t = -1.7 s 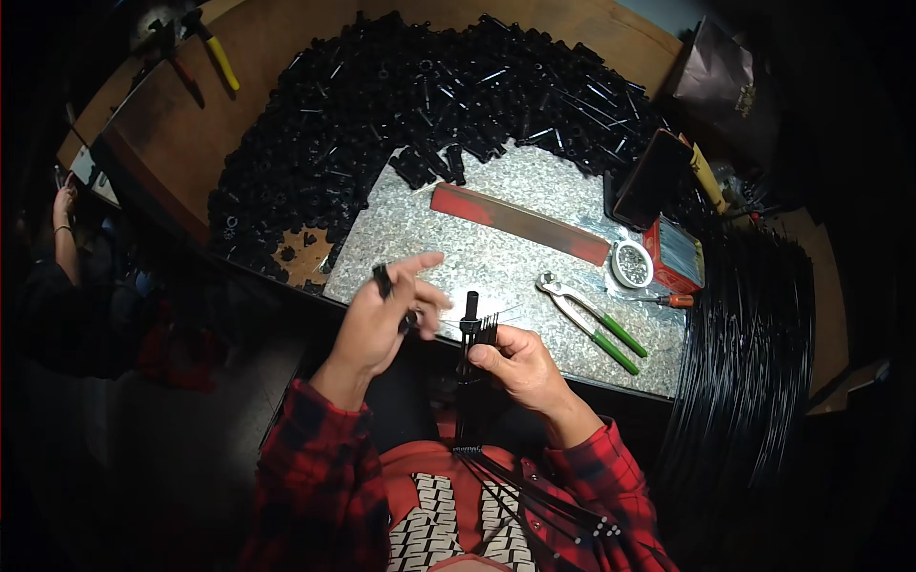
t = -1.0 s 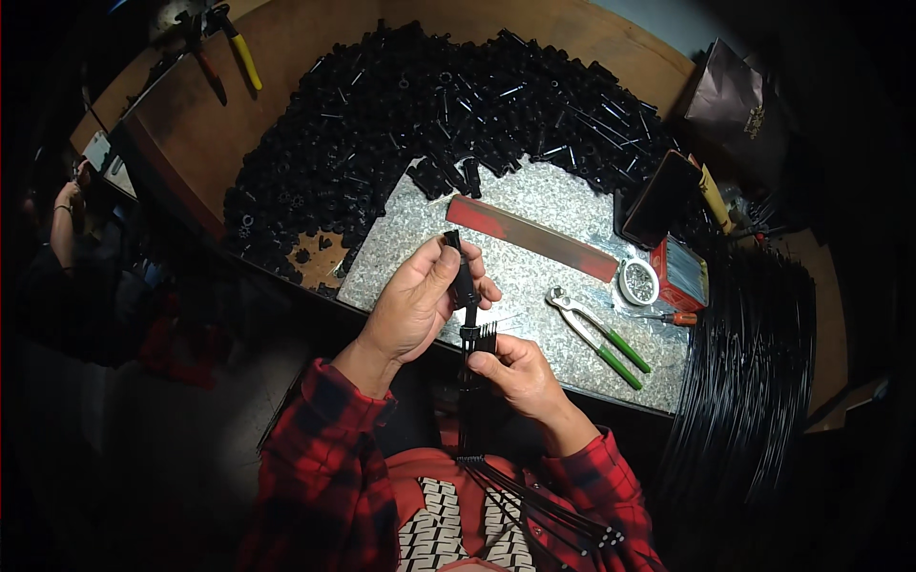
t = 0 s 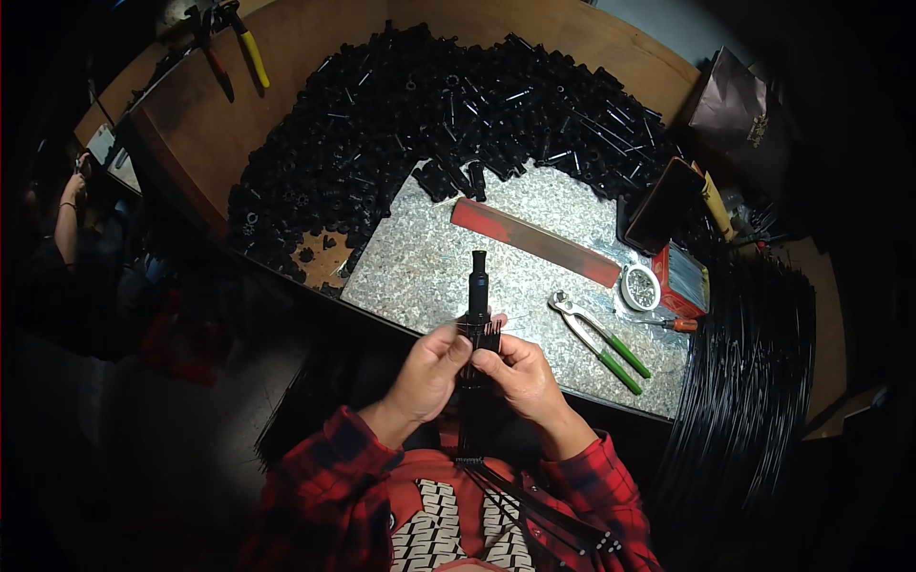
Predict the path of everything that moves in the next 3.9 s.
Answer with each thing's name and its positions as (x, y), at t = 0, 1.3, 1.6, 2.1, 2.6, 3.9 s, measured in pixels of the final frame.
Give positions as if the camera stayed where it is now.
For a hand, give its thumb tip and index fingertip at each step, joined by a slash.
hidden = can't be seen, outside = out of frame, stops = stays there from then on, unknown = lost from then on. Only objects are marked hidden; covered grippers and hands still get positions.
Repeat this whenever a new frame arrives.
right hand: (475, 353)/(467, 356) (487, 294)/(489, 259) (488, 290)/(492, 255) (487, 291)/(486, 255) (488, 327)/(496, 264) (479, 368)/(480, 375)

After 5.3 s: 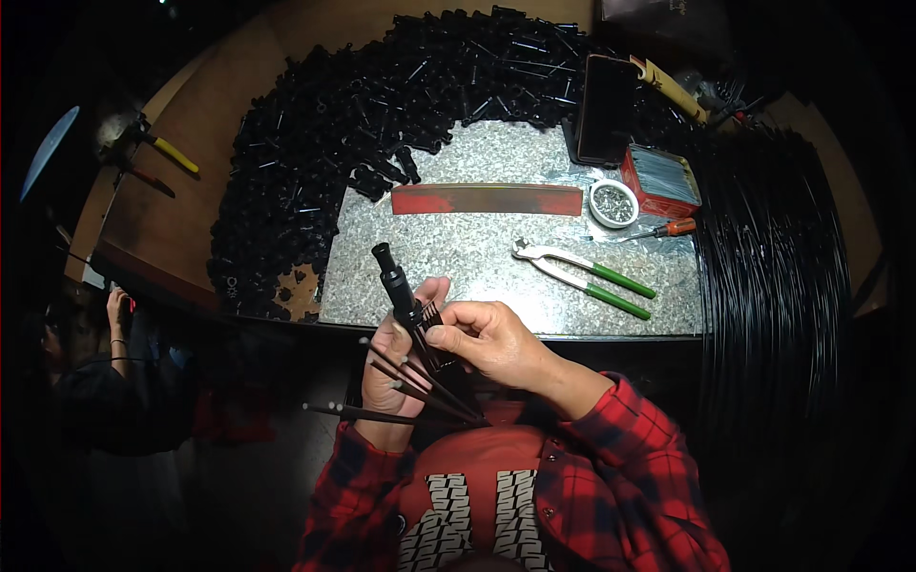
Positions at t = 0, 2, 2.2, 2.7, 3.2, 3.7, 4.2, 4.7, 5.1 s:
black plastic tube (umbrella runner): (394, 279) (374, 296) (363, 306) (365, 270) (334, 297) (331, 305) (320, 308) (306, 324) (323, 334)
bundle of black umbrella ribs: (444, 376) (416, 372) (405, 377) (402, 354) (339, 345) (339, 355) (341, 343) (327, 353) (340, 353)
left hand: (405, 326)/(422, 290) (389, 343)/(407, 302) (374, 349)/(383, 332) (364, 312)/(376, 278) (362, 329)/(344, 306) (349, 340)/(343, 311) (373, 323)/(324, 295) (351, 335)/(340, 328) (369, 339)/(355, 326)
right hand: (431, 334)/(440, 348) (414, 351)/(426, 359) (408, 358)/(421, 367) (401, 332)/(421, 336) (371, 346)/(396, 340) (369, 354)/(392, 342) (366, 328)/(383, 331) (361, 346)/(375, 339) (384, 350)/(400, 331)

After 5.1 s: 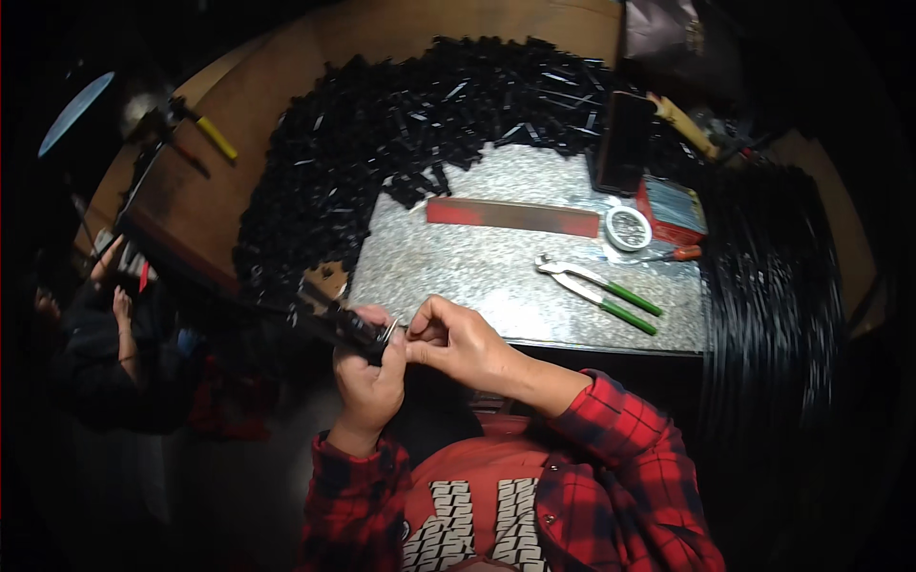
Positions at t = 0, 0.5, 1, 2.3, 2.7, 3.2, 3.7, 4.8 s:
black plastic tube (umbrella runner): (353, 326) (351, 320) (374, 330) (418, 351) (416, 348) (417, 347) (416, 348) (446, 353)
bundle of black umbrella ribs: (368, 346) (368, 340) (392, 359) (419, 367) (412, 365) (417, 366) (418, 365) (440, 367)
green-handled pincers: (597, 293) (591, 288) (547, 299) (509, 399) (503, 402) (516, 405) (514, 385) (534, 380)
left hand: (397, 335)/(386, 321) (399, 329)/(393, 323) (436, 349)/(417, 344) (473, 405)/(459, 360) (464, 408)/(454, 360) (466, 407)/(459, 365) (459, 412)/(444, 331) (496, 401)/(451, 353)
right hand: (411, 346)/(427, 330) (606, 316)/(625, 303) (566, 338)/(581, 324) (541, 430)/(537, 393) (533, 440)/(532, 407) (544, 444)/(535, 424) (537, 412)/(533, 399) (568, 384)/(579, 362)

